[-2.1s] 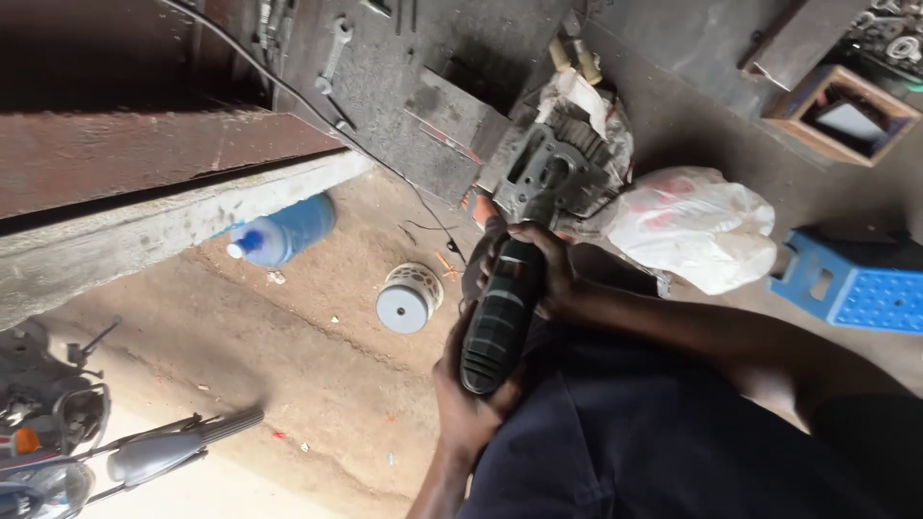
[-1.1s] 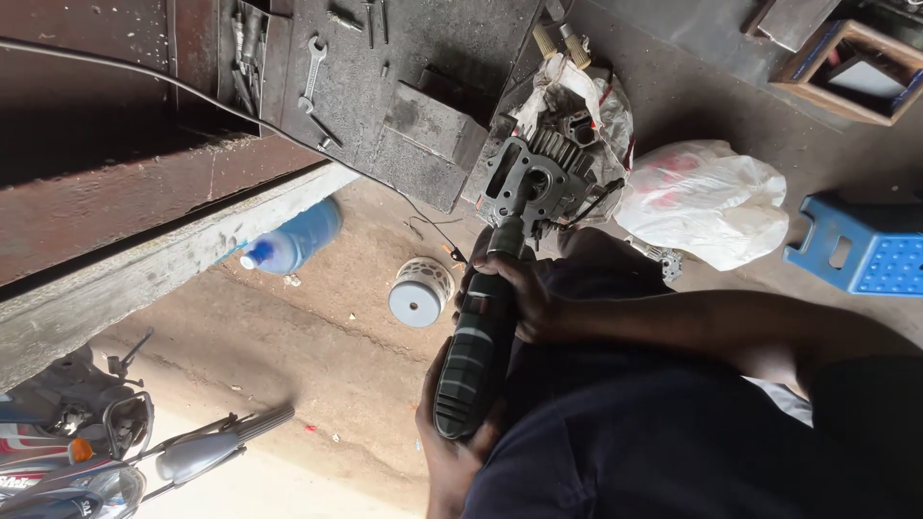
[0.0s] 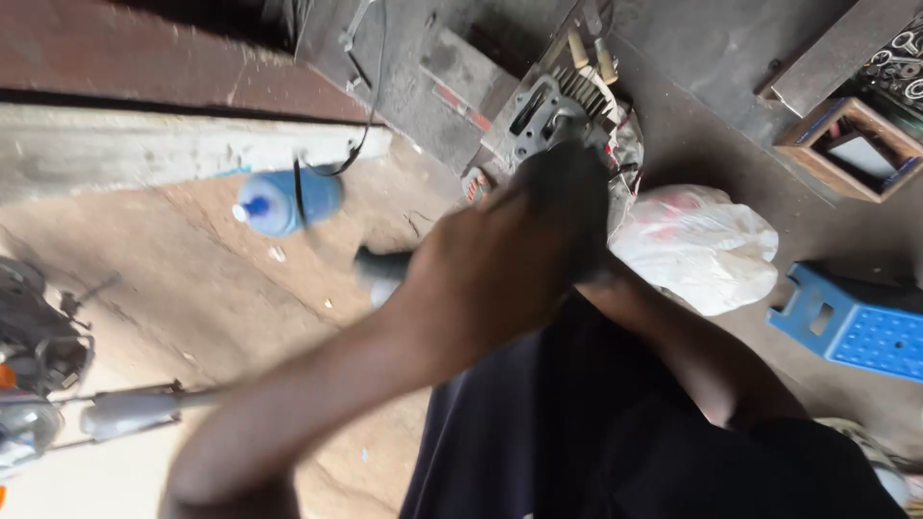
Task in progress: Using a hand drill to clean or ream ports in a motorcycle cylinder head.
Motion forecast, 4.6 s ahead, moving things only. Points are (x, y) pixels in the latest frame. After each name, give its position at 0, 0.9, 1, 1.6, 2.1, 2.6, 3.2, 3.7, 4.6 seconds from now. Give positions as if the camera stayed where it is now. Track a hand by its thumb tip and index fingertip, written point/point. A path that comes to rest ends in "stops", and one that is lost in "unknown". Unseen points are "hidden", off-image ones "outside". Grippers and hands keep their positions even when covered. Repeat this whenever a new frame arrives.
dark green corded hand drill: (565, 195) (468, 221) (472, 221) (475, 225) (460, 199) (447, 168) (429, 135) (426, 138) (442, 141)
left hand: (553, 270)/(566, 201) (456, 296)/(437, 225) (459, 293)/(439, 223) (466, 301)/(435, 233) (447, 266)/(441, 204) (420, 236)/(429, 183) (390, 199)/(409, 136) (388, 192)/(407, 137) (406, 204)/(407, 124)
right hand: (565, 153)/(525, 158) (455, 253)/(453, 200) (458, 246)/(456, 193) (468, 252)/(456, 203) (446, 243)/(457, 181) (422, 212)/(447, 149) (399, 176)/(433, 121) (399, 175)/(440, 124) (412, 187)/(434, 118)

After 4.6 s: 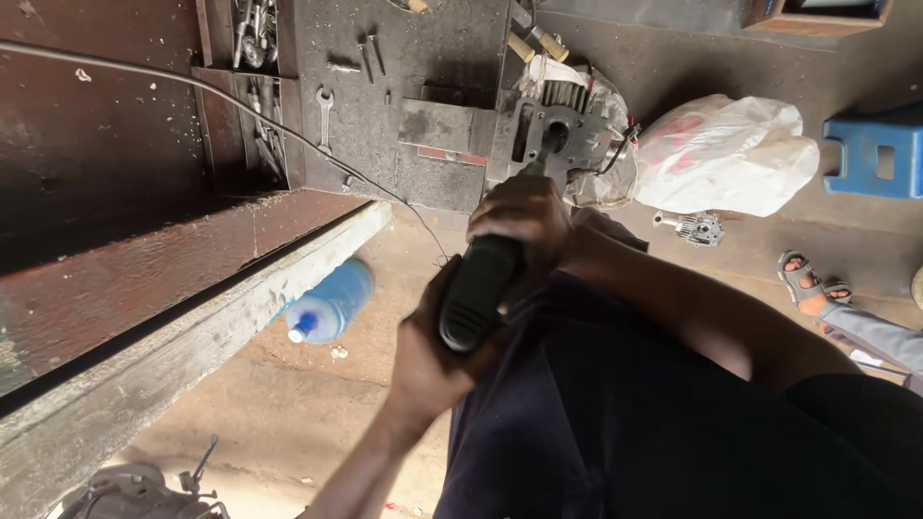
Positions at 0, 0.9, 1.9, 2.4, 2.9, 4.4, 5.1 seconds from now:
dark green corded hand drill: (498, 257) (591, 156) outside outside outside (656, 192) (545, 203)
left hand: (501, 331)/(461, 260) (641, 209)/(577, 146) unknown
right hand: (494, 310)/(474, 237) (584, 188)/(569, 148) outside outside outside (704, 158)/(623, 151) (530, 152)/(525, 166)

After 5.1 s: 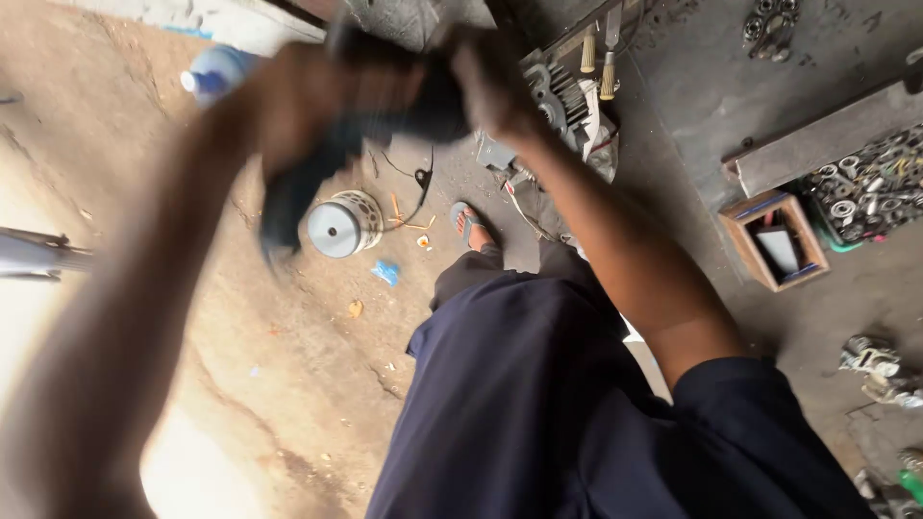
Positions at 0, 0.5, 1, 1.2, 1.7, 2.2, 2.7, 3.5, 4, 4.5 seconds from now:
dark green corded hand drill: (404, 98) (494, 258) (475, 251) (475, 252) (473, 244) (474, 261) (450, 251) (458, 267) (461, 261) (493, 245)
left hand: (407, 98)/(387, 118) (486, 355)/(458, 259) (482, 328)/(442, 250) (489, 326)/(446, 250) (477, 327)/(441, 242) (487, 352)/(450, 255) (465, 357)/(421, 257) (456, 364)/(432, 266) (456, 338)/(429, 253) (443, 327)/(446, 224)
right hand: (437, 52)/(438, 73) (493, 278)/(467, 227) (469, 248)/(453, 225) (468, 246)/(454, 226) (474, 241)/(455, 224) (475, 255)/(462, 233) (448, 238)/(429, 225) (460, 261)/(445, 240) (465, 248)/(447, 229) (489, 224)/(476, 200)

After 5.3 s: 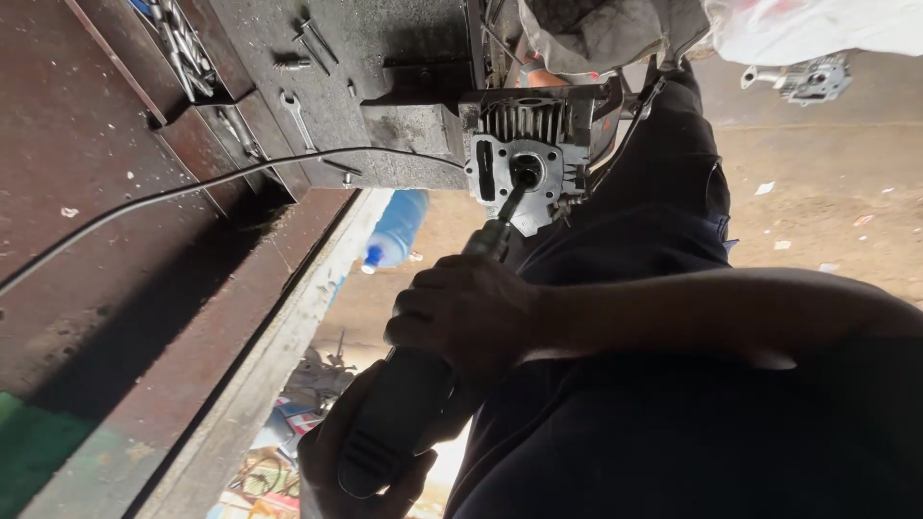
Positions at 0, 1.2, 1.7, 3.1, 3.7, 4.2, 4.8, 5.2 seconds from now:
dark green corded hand drill: (423, 368) (436, 356) (434, 349) (437, 357) (421, 360) (398, 378) (399, 364) (396, 365)
left hand: (421, 456)/(376, 367) (427, 428)/(388, 358) (420, 438)/(387, 356) (419, 439)/(386, 348) (422, 449)/(372, 366) (410, 459)/(348, 387) (406, 430)/(352, 369) (406, 432)/(354, 366)
right hand: (434, 431)/(398, 335) (433, 359)/(406, 318) (428, 340)/(407, 313) (429, 417)/(413, 326) (427, 426)/(389, 336) (407, 452)/(373, 362) (401, 421)/(377, 343) (404, 436)/(375, 346)

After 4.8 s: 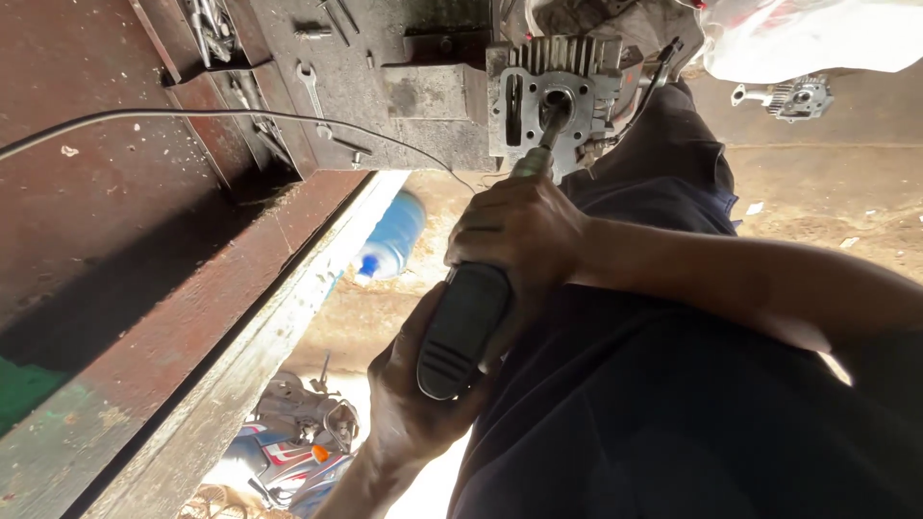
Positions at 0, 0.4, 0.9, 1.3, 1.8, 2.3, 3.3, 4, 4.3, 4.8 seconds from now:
dark green corded hand drill: (482, 285) (476, 290) (477, 295) (473, 300) (504, 313) (544, 327) (546, 292) (589, 279) (572, 251) (576, 251)
left hand: (487, 358)/(435, 286) (481, 366)/(431, 290) (485, 370)/(435, 297) (487, 373)/(435, 304) (534, 390)/(463, 329) (584, 397)/(508, 350) (591, 329)/(523, 299) (640, 291)/(574, 282) (618, 261)/(559, 258) (624, 265)/(565, 257)
right hand: (480, 349)/(459, 262) (483, 365)/(456, 266) (461, 299)/(455, 268) (490, 372)/(457, 279) (492, 342)/(470, 303) (522, 330)/(506, 321) (568, 328)/(519, 284) (572, 298)/(566, 276) (551, 260)/(548, 234) (554, 269)/(552, 232)

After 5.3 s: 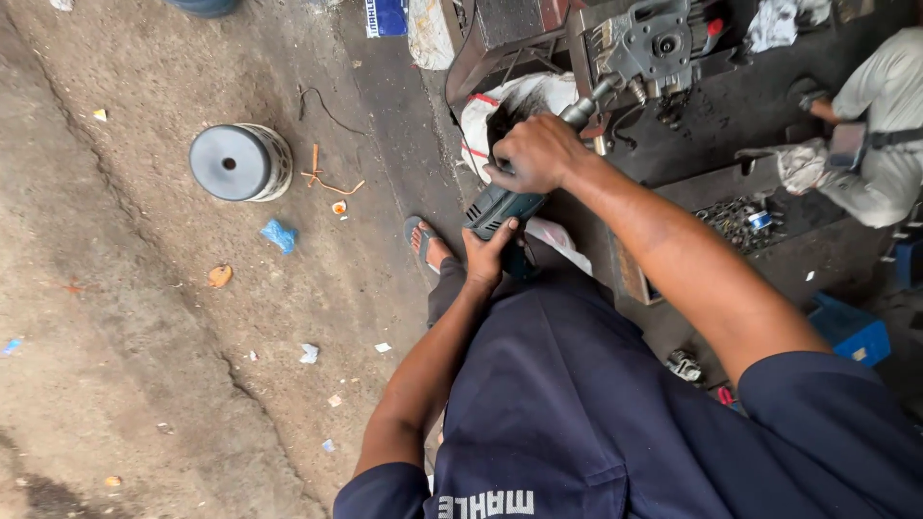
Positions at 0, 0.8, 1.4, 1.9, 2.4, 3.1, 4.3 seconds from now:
dark green corded hand drill: (516, 187) (472, 154) (520, 132) (626, 183) (591, 189) (526, 168) (520, 117)
left hand: (516, 221)/(511, 215) (465, 181)/(455, 164) (516, 189)/(497, 103) (655, 223)/(668, 175) (608, 245)/(620, 208) (490, 204)/(540, 188) (464, 154)/(551, 98)
right hand: (492, 169)/(522, 168) (470, 113)/(472, 119) (557, 81)/(539, 86) (702, 168)/(668, 147) (626, 157)/(581, 151) (543, 132)/(536, 134) (566, 59)/(502, 72)

